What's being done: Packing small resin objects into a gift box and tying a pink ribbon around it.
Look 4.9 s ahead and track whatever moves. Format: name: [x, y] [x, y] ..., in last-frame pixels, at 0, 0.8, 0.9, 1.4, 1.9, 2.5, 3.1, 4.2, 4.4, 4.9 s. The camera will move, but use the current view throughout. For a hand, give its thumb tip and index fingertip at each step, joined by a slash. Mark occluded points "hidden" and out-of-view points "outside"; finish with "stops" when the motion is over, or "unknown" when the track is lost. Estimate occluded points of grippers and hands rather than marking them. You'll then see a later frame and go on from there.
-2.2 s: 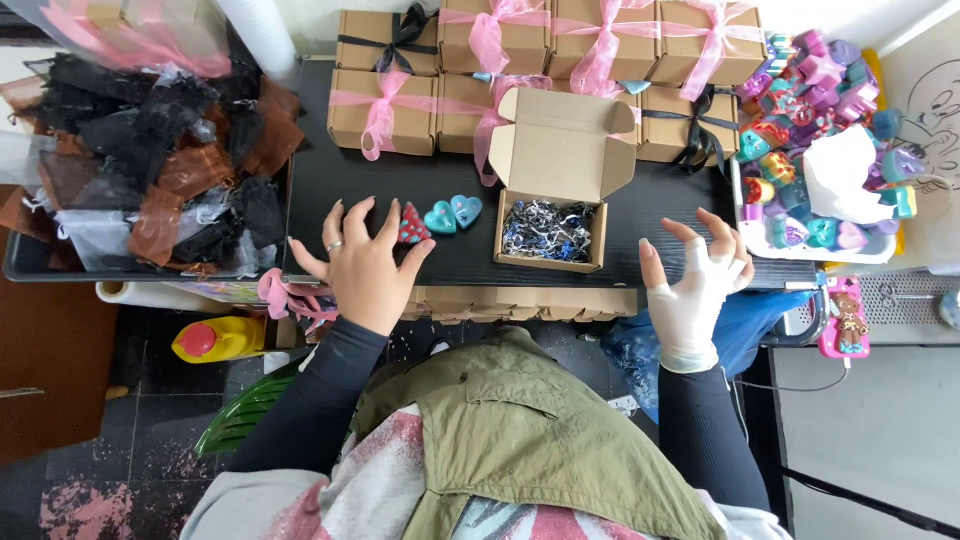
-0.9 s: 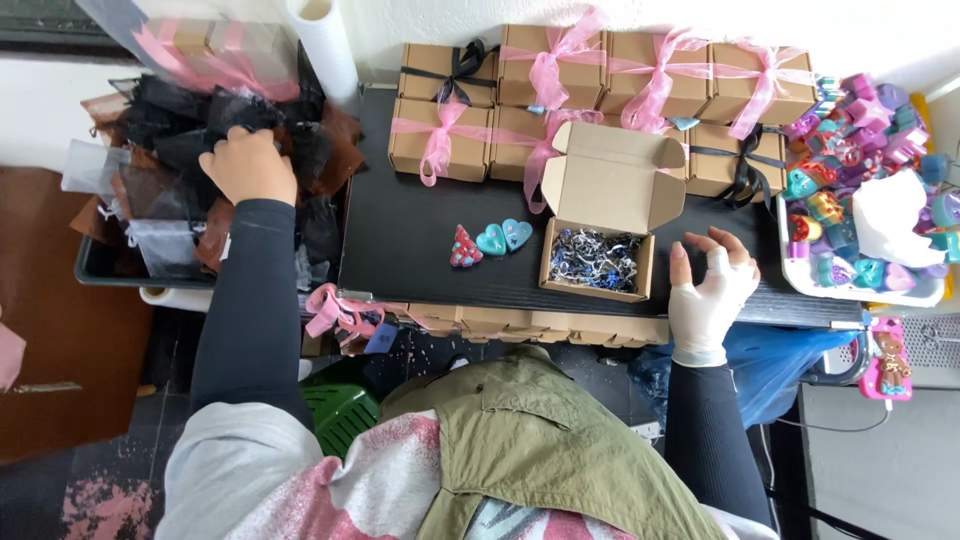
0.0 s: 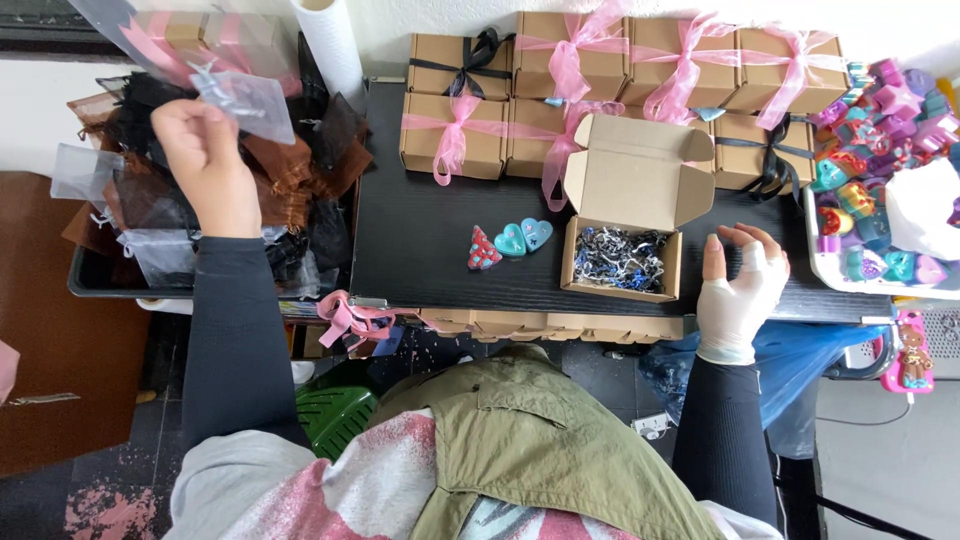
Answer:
sheer white organza bag: hidden hidden hidden hidden hidden [301, 180] [528, 294] [553, 349] [535, 337] [484, 318]
sheer black organza bag: hidden [249, 114] [250, 111] [211, 167] hidden hidden hidden hidden hidden hidden
left hand: [217, 112]/[209, 116] [258, 128]/[221, 98] [255, 126]/[232, 107] [190, 168]/[189, 165] [339, 284]/[305, 270] [269, 206]/[241, 177] [482, 277]/[467, 266] [572, 385]/[592, 310] [548, 377]/[551, 341] [499, 315]/[482, 297]
right hand: [710, 240]/[721, 235] [711, 238]/[720, 237] [713, 237]/[721, 238] [716, 237]/[721, 239] [719, 238]/[721, 241] [720, 238]/[723, 238] [697, 280]/[684, 279] [585, 370]/[610, 362] [573, 336]/[580, 325] [528, 257]/[511, 218]

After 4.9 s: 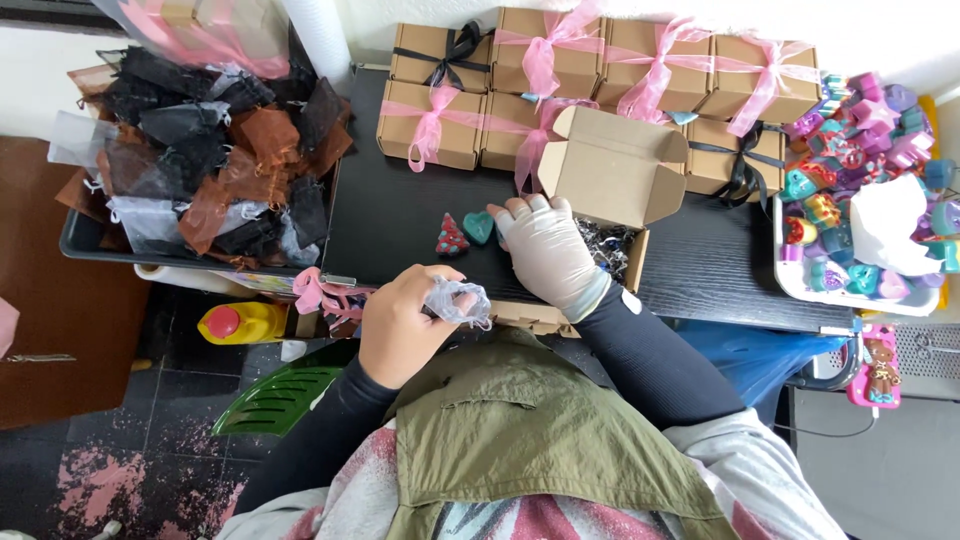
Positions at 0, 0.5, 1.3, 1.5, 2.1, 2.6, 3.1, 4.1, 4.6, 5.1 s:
light blue resin heart: [517, 231] [520, 240] [522, 247] [537, 289] [602, 298] [588, 337] [572, 316] [543, 342] [555, 327] [644, 282]
sheer white organza bag: [456, 301] [479, 284] [467, 268] [486, 272] [530, 301] [571, 334] [571, 312] [551, 336] [559, 330] [646, 273]
left hand: [471, 300]/[455, 280] [490, 287]/[476, 266] [487, 282]/[484, 270] [506, 285]/[507, 286] [548, 315]/[530, 298] [555, 357]/[568, 322] [575, 360]/[579, 327] [534, 264]/[569, 289] [533, 253]/[566, 270] [579, 290]/[575, 274]
right hand: [507, 246]/[492, 206] [523, 247]/[529, 208] [522, 267]/[521, 234] [532, 319]/[521, 275] [575, 329]/[597, 275] [589, 372]/[560, 285] [581, 352]/[598, 334] [586, 395]/[608, 377] [584, 364]/[592, 286] [653, 266]/[661, 249]

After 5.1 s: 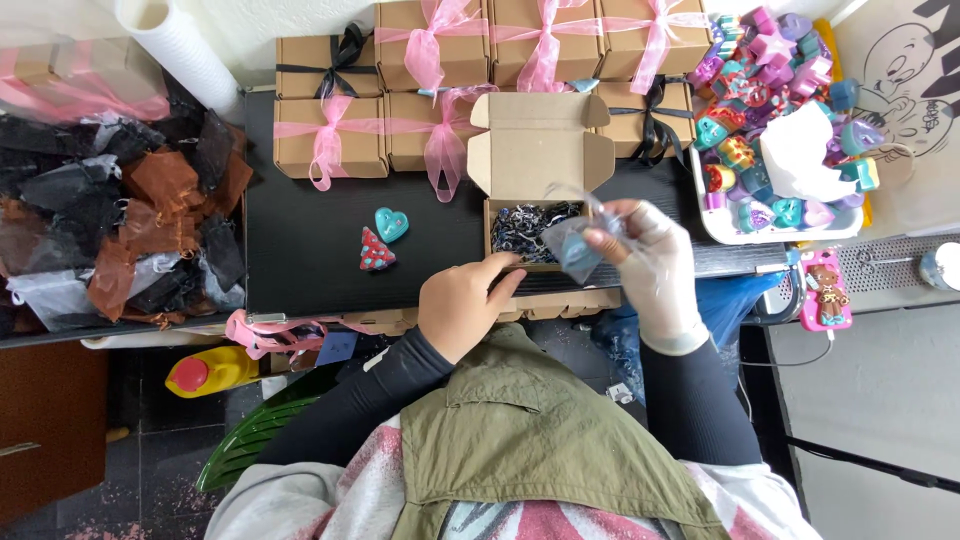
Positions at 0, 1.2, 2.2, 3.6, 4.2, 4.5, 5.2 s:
light blue resin heart: [579, 255] [549, 234] stops
teal resin heart: [390, 224] [390, 224] [454, 225] [492, 354] [540, 329] [561, 332] [571, 285]
sheer white organza bag: [578, 246] [557, 228] stops
sheer white organza bag: hidden hidden hidden [483, 263] [495, 296] [500, 306] [495, 337]
sheer black organza bag: hidden hidden hidden [458, 290] [466, 324] hidden hidden
left hand: [522, 275]/[515, 259] [500, 288]/[501, 276] [466, 237]/[448, 196] [381, 228]/[434, 263] [409, 247]/[447, 300] [440, 295]/[440, 280] [479, 330]/[473, 317]
right hand: [589, 234]/[593, 216] [560, 230]/[579, 194] [615, 274]/[629, 263] [502, 384]/[487, 329] [563, 351]/[532, 302] [586, 353]/[548, 305] [591, 310]/[567, 262]

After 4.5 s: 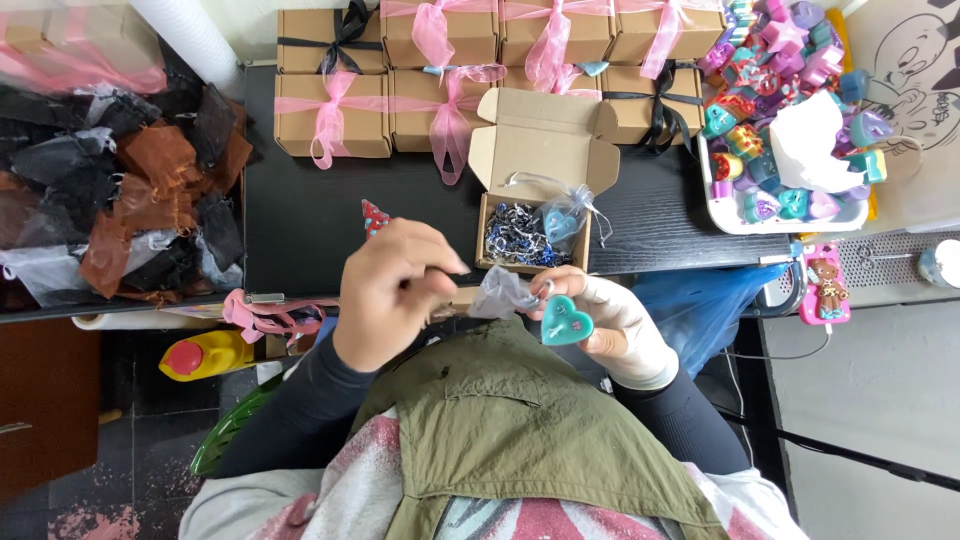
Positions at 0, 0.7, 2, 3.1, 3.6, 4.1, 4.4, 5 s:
teal resin heart: [564, 321] [575, 273] [546, 307] [512, 310] [513, 357] [511, 341] [496, 350] [491, 330]
sheer white organza bag: [501, 294] [495, 325] [506, 307] [506, 317] [513, 351] [515, 328] [502, 334] [500, 318]
left hand: [441, 281]/[440, 266] [479, 318]/[473, 304] [506, 337]/[506, 284] [524, 363]/[524, 300] [503, 336]/[530, 335] [513, 294]/[518, 291] [481, 267]/[506, 284] [480, 253]/[494, 276]
right hand: [588, 344]/[550, 294] [594, 300]/[570, 251] [548, 330]/[553, 274] [526, 349]/[537, 337] [547, 374]/[560, 350] [538, 336]/[560, 314] [533, 343]/[556, 324] [531, 326]/[547, 320]

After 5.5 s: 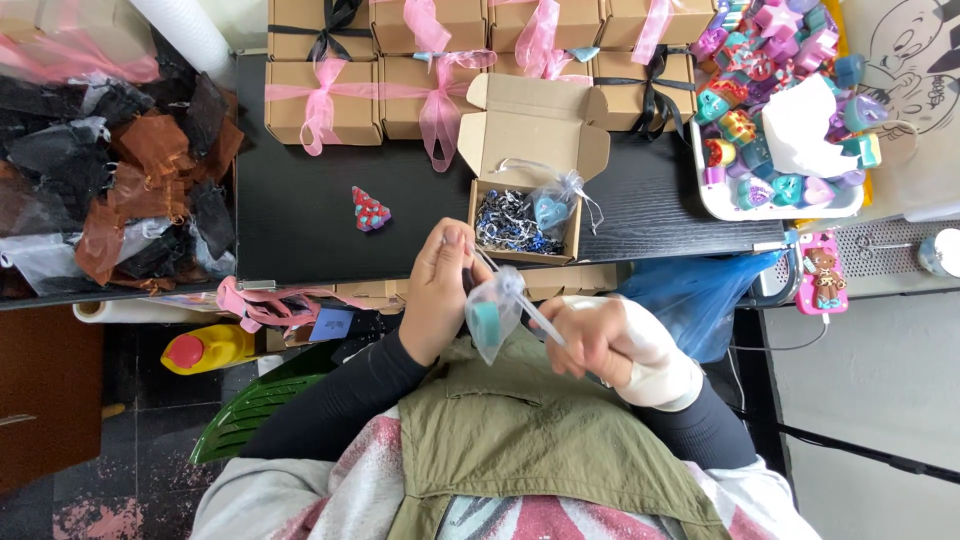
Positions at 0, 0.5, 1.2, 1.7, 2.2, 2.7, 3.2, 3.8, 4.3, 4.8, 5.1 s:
teal resin heart: [485, 321] [511, 293] [512, 220] [496, 222] [501, 207] stops
red dotted resin tree: [369, 212] [369, 212] [369, 212] [369, 212] [369, 212] [379, 214] [484, 248] [541, 311] [503, 309] [538, 297] [563, 281]
sheer white organza bag: [492, 314] [525, 286] [522, 213] [507, 212] [510, 201] stops
sheer black organza bag: hidden hidden hidden hidden hidden hidden hidden [441, 282] [486, 272] [501, 274] [446, 234]
left hand: [453, 229]/[469, 255] [468, 228]/[484, 239] [509, 274]/[502, 268] [503, 279]/[503, 268] [471, 268]/[458, 246] [403, 233]/[367, 193] [467, 270]/[463, 227] [411, 213]/[459, 191] [463, 261]/[441, 186] [488, 276]/[493, 263] [451, 237]/[445, 253]
right hand: [582, 357]/[604, 363] [523, 281]/[519, 267] [515, 221]/[528, 208] [495, 218]/[520, 201] [521, 207]/[529, 191] [563, 259]/[570, 262] [530, 288]/[519, 252] [572, 318]/[547, 298] [511, 332]/[505, 303] [542, 318]/[537, 290] [593, 303]/[581, 270]

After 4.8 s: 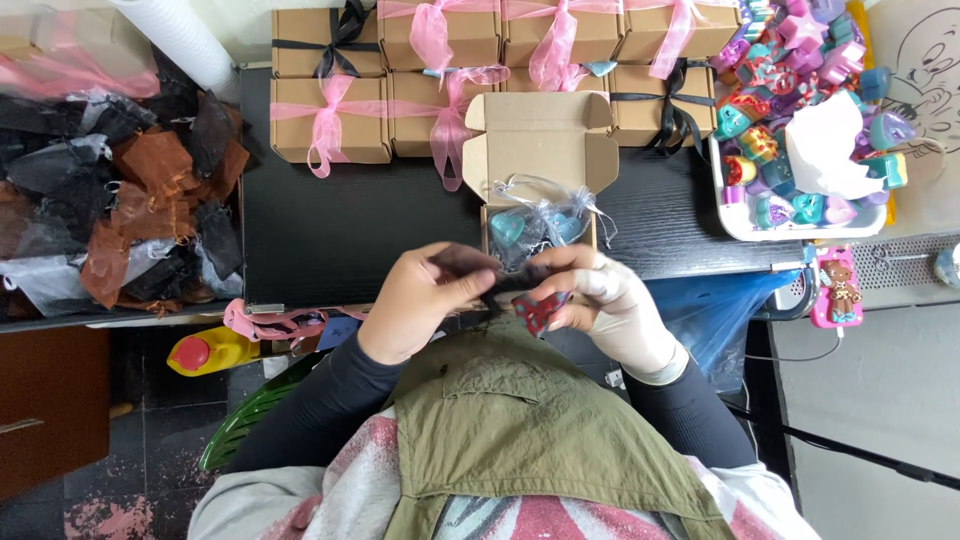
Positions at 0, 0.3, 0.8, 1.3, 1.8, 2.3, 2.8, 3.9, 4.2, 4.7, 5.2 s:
red dotted resin tree: [538, 309] [563, 295] [540, 281] [547, 271] [551, 323] [525, 310] [540, 314] [526, 338] [520, 315] [492, 298] [516, 293]
sheer black organza bag: [502, 280] [448, 240] [471, 263] [493, 272] [506, 341] [513, 324] [529, 338] [530, 335] [526, 301] [496, 292] [521, 282]
left hand: [490, 282]/[495, 269] [453, 244]/[447, 258] [476, 268]/[476, 272] [477, 285]/[490, 272] [474, 296]/[519, 327] [514, 352]/[553, 327] [502, 316]/[565, 319] [497, 318]/[567, 283] [484, 264]/[547, 281] [437, 237]/[490, 205] [496, 261]/[514, 203]
right hand: [544, 325]/[539, 297] [595, 311]/[583, 278] [540, 299]/[550, 270] [557, 289]/[564, 260] [559, 344]/[553, 321] [549, 316]/[529, 312] [538, 300]/[532, 310] [541, 340]/[575, 322] [558, 284]/[575, 279] [562, 286]/[579, 287] [520, 297]/[523, 256]

